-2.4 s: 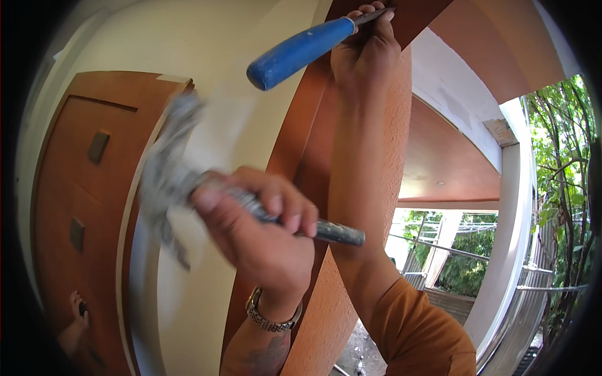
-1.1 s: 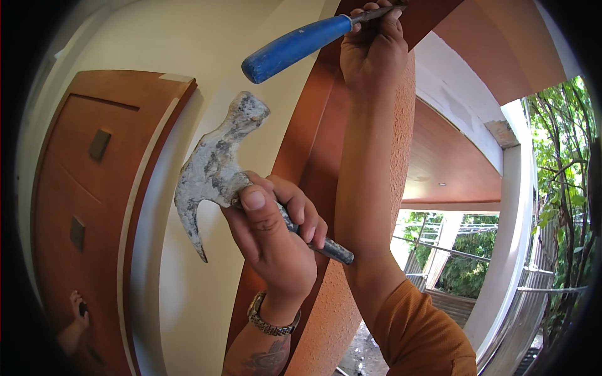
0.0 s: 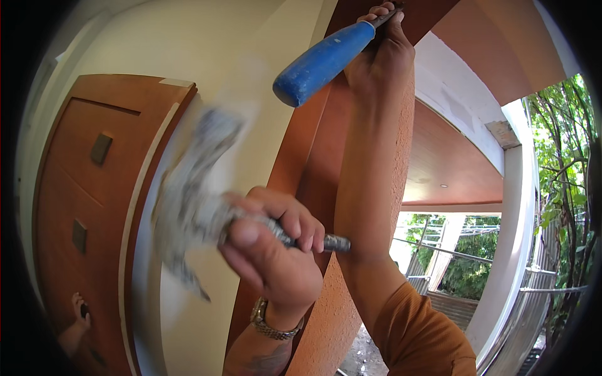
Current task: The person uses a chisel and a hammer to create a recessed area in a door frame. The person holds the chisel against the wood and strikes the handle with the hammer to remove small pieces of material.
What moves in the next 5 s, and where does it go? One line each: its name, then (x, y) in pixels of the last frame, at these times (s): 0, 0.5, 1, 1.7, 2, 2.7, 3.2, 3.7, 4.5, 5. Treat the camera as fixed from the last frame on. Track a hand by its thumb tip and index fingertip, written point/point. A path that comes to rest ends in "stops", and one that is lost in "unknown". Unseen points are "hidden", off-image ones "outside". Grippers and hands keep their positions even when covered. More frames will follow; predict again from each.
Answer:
paint-stained claw hammer: (216, 220) (258, 225) (258, 269) (114, 286) (194, 276) (226, 281) (253, 258) (255, 252) (262, 220) (255, 208)
blue-handled chisel: (344, 46) (360, 63) (351, 61) (287, 66) (346, 51) (345, 56) (324, 51) (327, 49) (329, 45) (342, 45)
left hand: (241, 216)/(271, 211) (281, 226)/(295, 218) (298, 280)/(286, 241) (71, 298)/(141, 239) (212, 316)/(251, 255) (271, 265)/(288, 247) (292, 276)/(294, 255) (291, 273)/(294, 252) (291, 251)/(295, 233) (279, 227)/(287, 227)
right hand: (402, 13)/(389, 2) (406, 15)/(392, 6) (391, 9)/(378, 3) (403, 8)/(396, 0) (407, 16)/(394, 5) (402, 21)/(388, 12) (392, 16)/(373, 7) (399, 19)/(382, 9) (399, 16)/(383, 6) (402, 15)/(388, 6)

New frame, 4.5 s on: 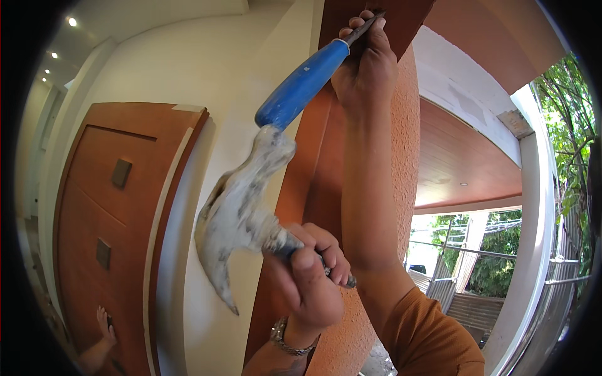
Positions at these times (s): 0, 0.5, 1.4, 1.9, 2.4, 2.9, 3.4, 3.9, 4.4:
paint-stained claw hammer: (269, 235) (263, 224) (255, 240) (252, 246) (242, 240) (230, 232) (240, 234) (255, 213) (265, 216)
blue-handled chisel: (324, 62) (336, 60) (318, 69) (317, 63) (317, 64) (313, 72) (315, 67) (317, 68) (337, 70)
left hand: (293, 261)/(302, 245) (284, 240)/(294, 240) (276, 251)/(291, 250) (278, 256)/(289, 251) (271, 241)/(291, 240) (252, 235)/(276, 240) (262, 241)/(282, 245) (269, 227)/(292, 230) (282, 228)/(303, 235)
right hand: (386, 22)/(369, 15) (388, 21)/(373, 15) (380, 30)/(362, 24) (380, 28)/(364, 21) (382, 27)/(365, 21) (376, 28)/(358, 23) (380, 32)/(361, 26) (382, 32)/(364, 26) (385, 31)/(371, 25)

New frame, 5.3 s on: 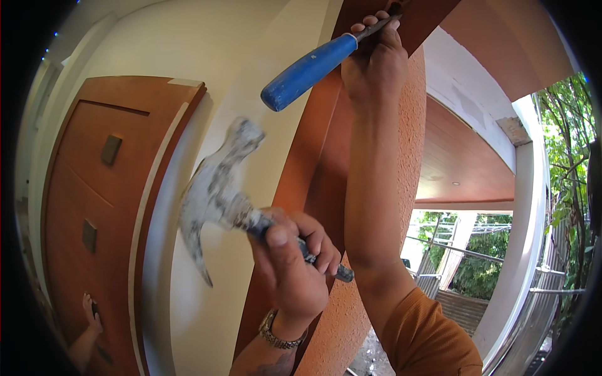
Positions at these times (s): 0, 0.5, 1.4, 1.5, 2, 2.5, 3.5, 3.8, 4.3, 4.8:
paint-stained claw hammer: (245, 215) (243, 218) (254, 218) (253, 218) (247, 222) (244, 229) (258, 225) (261, 226) (260, 231) (257, 209)
blue-handled chisel: (332, 53) (341, 55) (328, 54) (328, 53) (336, 54) (337, 63) (325, 55) (326, 55) (332, 58) (336, 83)
left hand: (270, 225)/(292, 227) (270, 215)/(293, 224) (277, 231)/(295, 232) (276, 231)/(295, 232) (284, 223)/(300, 229) (275, 236)/(293, 237) (284, 238)/(300, 238) (286, 240)/(303, 238) (297, 222)/(311, 232) (273, 224)/(293, 232)
right hand: (399, 25)/(382, 16) (398, 23)/(385, 16) (395, 27)/(376, 18) (395, 28)/(377, 18) (395, 26)/(382, 18) (395, 26)/(380, 19) (394, 29)/(377, 21) (392, 29)/(376, 21) (390, 28)/(378, 21) (384, 31)/(364, 29)

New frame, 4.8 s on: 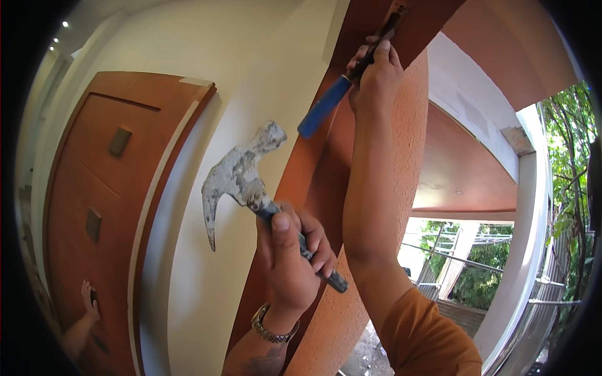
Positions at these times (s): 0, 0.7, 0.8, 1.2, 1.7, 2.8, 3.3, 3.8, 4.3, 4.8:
paint-stained claw hammer: (260, 200) outside hidden hidden outside (426, 289) (409, 189) stops
blue-handled chisel: (340, 88) (342, 294) (320, 365) outside hidden (208, 303) (377, 89) (385, 68) (354, 129) (371, 55)
left hand: (274, 215)/(293, 225) outside unknown
right hand: (387, 39)/(368, 37) (368, 193)/(346, 208) (322, 289)/(307, 313) outside outside (427, 266)/(418, 260) (404, 174)/(405, 179) (403, 176)/(408, 186) stops

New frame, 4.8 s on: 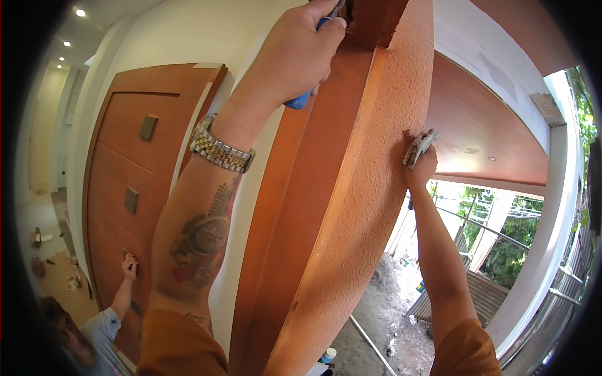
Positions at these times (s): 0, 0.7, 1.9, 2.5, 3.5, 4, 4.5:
blue-handled chisel: (323, 24) hidden (343, 2) hidden (343, 21) (350, 9) outside
left hand: (339, 23)/(326, 3) (334, 32)/outside (338, 53)/(333, 13) (314, 30)/outside (345, 22)/outside (340, 56)/(336, 21) (313, 37)/outside

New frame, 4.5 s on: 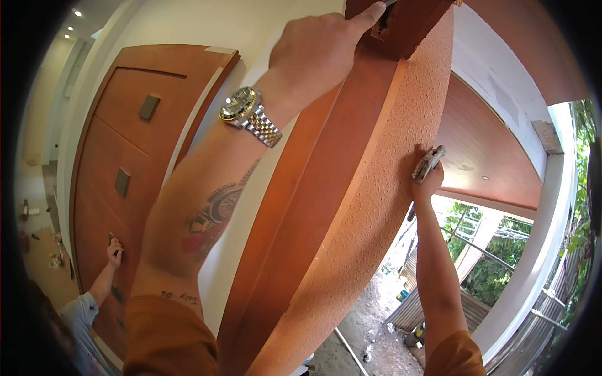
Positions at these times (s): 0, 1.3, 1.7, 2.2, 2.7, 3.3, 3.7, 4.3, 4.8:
blue-handled chisel: (387, 4) hidden (352, 36) (386, 13) (389, 11) (386, 24) (328, 82) outside (394, 12)
left hand: (351, 35)/outside (348, 15)/outside (362, 35)/(375, 4) (354, 43)/(370, 19) (351, 43)/(372, 19) (353, 52)/(371, 30) (361, 46)/(368, 30) (384, 26)/outside (374, 54)/(379, 26)

